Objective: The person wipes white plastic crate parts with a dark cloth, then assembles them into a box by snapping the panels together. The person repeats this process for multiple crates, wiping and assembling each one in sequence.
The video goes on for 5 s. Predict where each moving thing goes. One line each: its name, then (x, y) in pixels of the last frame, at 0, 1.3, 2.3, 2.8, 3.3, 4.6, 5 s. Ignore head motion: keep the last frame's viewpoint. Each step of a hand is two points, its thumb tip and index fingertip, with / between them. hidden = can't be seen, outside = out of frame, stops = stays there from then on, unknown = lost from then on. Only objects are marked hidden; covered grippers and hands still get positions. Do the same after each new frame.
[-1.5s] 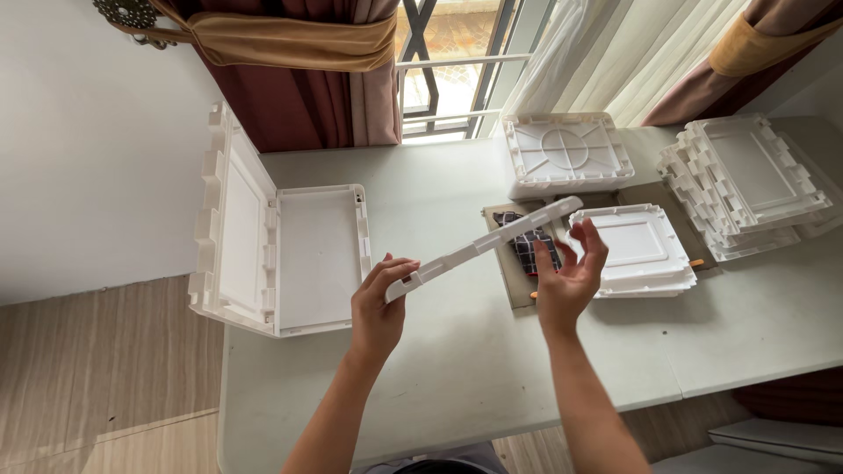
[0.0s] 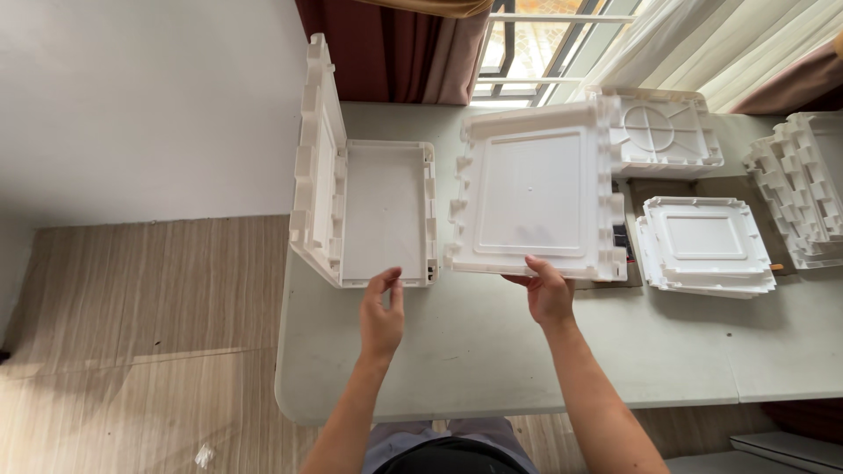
large white crate panel with toothed edges: (533, 192) (458, 167) (440, 166) stops
small white crate panel: (705, 237) (705, 237) (705, 237) (705, 237) (705, 237) (717, 233) (725, 202)
left hand: (398, 282)/(398, 270) (431, 299)/(425, 266) (433, 286)/(429, 272) (439, 309)/(432, 289) (494, 308)/(493, 300) (607, 285)/(601, 278) (602, 255)/(582, 240)
right hand: (531, 258)/(523, 251) (444, 245)/(451, 247) (434, 257)/(436, 262) (421, 283)/(450, 251) (515, 291)/(520, 272) (674, 274)/(670, 267) (692, 259)/(681, 252)

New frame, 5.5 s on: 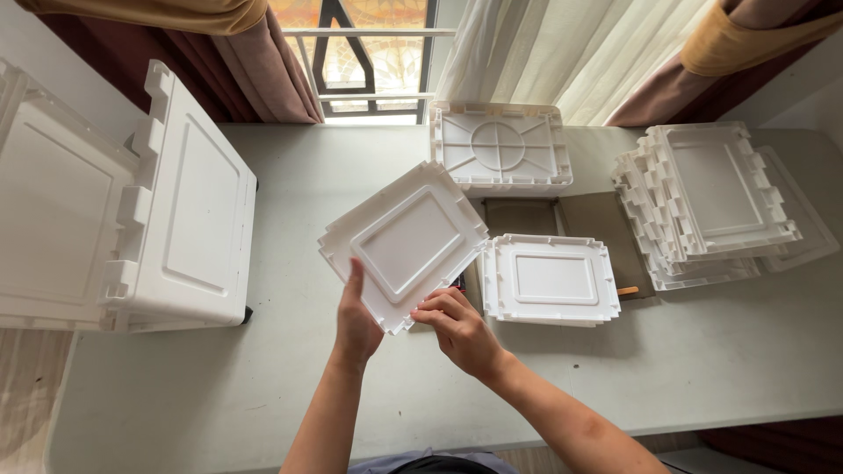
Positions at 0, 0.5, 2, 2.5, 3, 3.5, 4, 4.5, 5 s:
small white crate panel: (404, 245) (327, 247) (499, 265) (500, 250) (472, 248) (449, 240) (474, 257) (473, 265) (468, 250)
dark checkered cloth: (457, 282) (432, 237) (498, 254) (454, 244) (436, 273) (532, 243) (464, 252) (512, 220) (511, 216)
left hand: (351, 261)/(383, 246) (299, 276)/(312, 254) (425, 257)/(467, 249) (394, 246)/(439, 224) (368, 226)/(423, 219) (367, 230)/(401, 217) (433, 249)/(448, 243) (420, 254)/(436, 244) (409, 242)/(423, 234)
right hand: (426, 315)/(415, 313) (424, 287)/(424, 266) (480, 243)/(498, 206) (429, 275)/(417, 228) (425, 311)/(400, 263) (556, 258)/(516, 219) (490, 261)/(457, 228) (529, 235)/(499, 203) (527, 236)/(496, 196)

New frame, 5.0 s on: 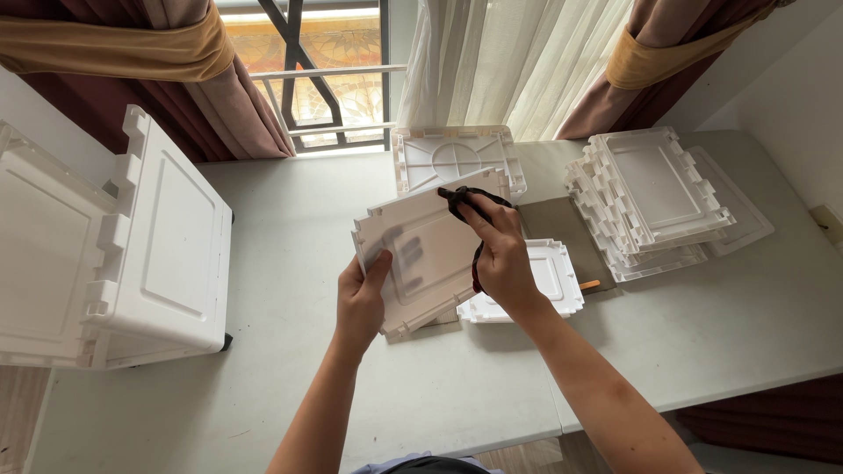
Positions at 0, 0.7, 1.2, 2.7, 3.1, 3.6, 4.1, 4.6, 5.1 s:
small white crate panel: (433, 252) (428, 251) (417, 233) (395, 193) (378, 200) (340, 200) (309, 198) (320, 209) (350, 230)
dark checkered cloth: (474, 221) (495, 213) (494, 217) (410, 306) (424, 265) (382, 246) (305, 299) (297, 300) (290, 242)
left hand: (384, 254)/(397, 246) (381, 258)/(397, 252) (360, 249)/(378, 239) (336, 235)/(357, 216) (313, 234)/(333, 218) (274, 242)/(300, 221) (237, 236)/(274, 218) (256, 237)/(272, 209) (274, 245)/(303, 221)
right hand: (490, 238)/(458, 204) (497, 215)/(491, 181) (501, 236)/(483, 196) (421, 303)/(391, 277) (436, 258)/(406, 235) (395, 251)/(372, 220) (316, 319)/(289, 283) (311, 276)/(281, 249) (297, 248)/(279, 219)

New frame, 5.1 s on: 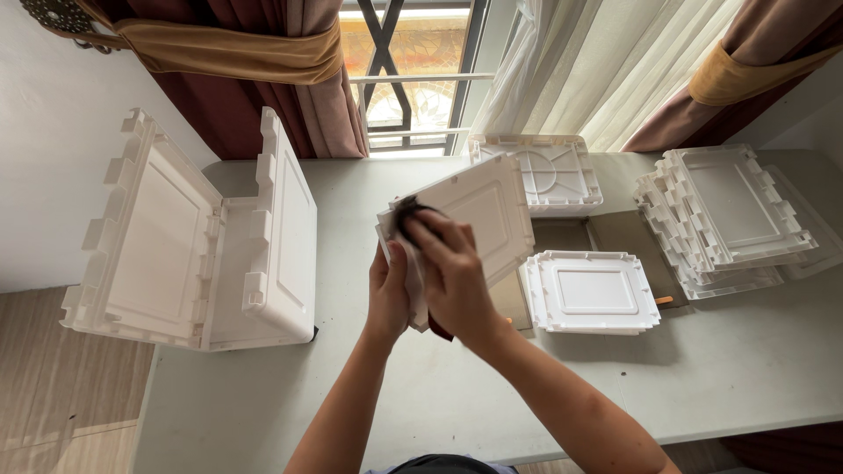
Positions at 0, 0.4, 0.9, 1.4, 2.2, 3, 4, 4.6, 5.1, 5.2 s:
small white crate panel: (458, 234) (439, 221) (424, 210) (417, 216) (442, 253) (442, 280) (421, 268) (430, 293) (442, 276) (441, 274)
dark checkered cloth: (419, 244) (413, 258) (417, 276) (439, 269) (501, 327) (506, 259) (394, 306) (477, 260) (418, 314) (421, 311)
left hand: (390, 244)/(409, 222) (349, 226)/(387, 214) (327, 221)/(369, 201) (317, 218)/(365, 197) (357, 274)/(389, 255) (378, 292)/(410, 273) (334, 291)/(387, 282) (381, 302)/(415, 285) (362, 289)/(411, 282) (368, 291)/(409, 274)
right hand: (424, 250)/(412, 221) (422, 279)/(385, 261) (439, 304)/(406, 298) (440, 299)/(426, 284) (512, 271)/(494, 250) (513, 220)/(512, 197) (382, 334)/(363, 288) (473, 227)/(480, 192) (397, 336)/(388, 287) (400, 329)/(391, 281)

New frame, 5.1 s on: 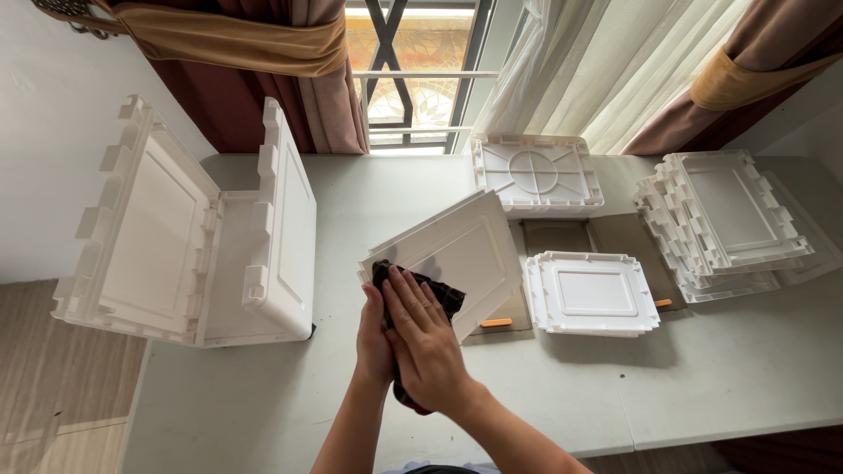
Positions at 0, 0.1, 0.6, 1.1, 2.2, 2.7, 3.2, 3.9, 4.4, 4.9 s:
small white crate panel: (443, 273) (441, 270) (426, 278) (427, 269) (403, 277) (380, 258) (383, 250) (421, 254) (395, 253) (402, 249)
dark checkered cloth: (419, 309) (421, 306) (474, 265) (421, 302) (468, 284) (445, 326) (408, 347) (418, 282) (443, 300) (484, 260)
left hand: (362, 284)/(411, 277) (367, 286)/(408, 270) (363, 286)/(404, 264) (360, 281)/(401, 259) (338, 296)/(380, 271) (312, 294)/(346, 255) (320, 291)/(355, 256) (356, 286)/(393, 260) (320, 283)/(359, 246) (321, 274)/(364, 240)
right hand: (397, 331)/(389, 282) (400, 324)/(391, 275) (467, 235)/(478, 197) (409, 305)/(397, 269) (478, 259)/(463, 237) (444, 290)/(428, 271) (408, 332)/(391, 307) (418, 299)/(393, 279) (452, 296)/(431, 289) (498, 236)/(487, 211)

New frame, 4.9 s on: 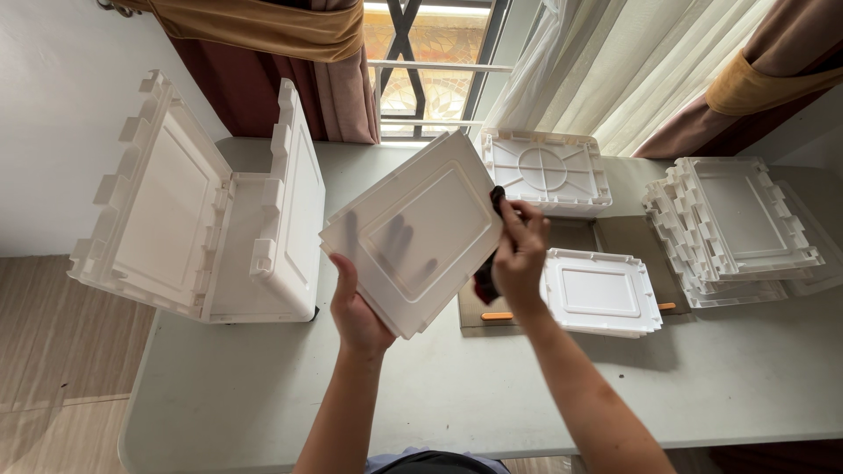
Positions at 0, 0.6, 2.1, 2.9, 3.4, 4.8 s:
small white crate panel: (412, 233) (435, 222) (494, 275) (476, 254) (463, 270) (490, 214)
dark checkered cloth: (493, 250) (416, 275) (545, 241) (445, 263) (512, 230) (467, 330)
left hand: (331, 253)/(374, 223) (355, 241)/(409, 257) (471, 316)/(483, 292) (458, 293)/(456, 298) (437, 289)/(427, 313) (473, 273)/(473, 280)
right hand: (507, 227)/(498, 202) (421, 306)/(400, 284) (585, 194)/(556, 222) (471, 231)/(458, 244) (547, 202)/(519, 218) (488, 293)/(456, 280)

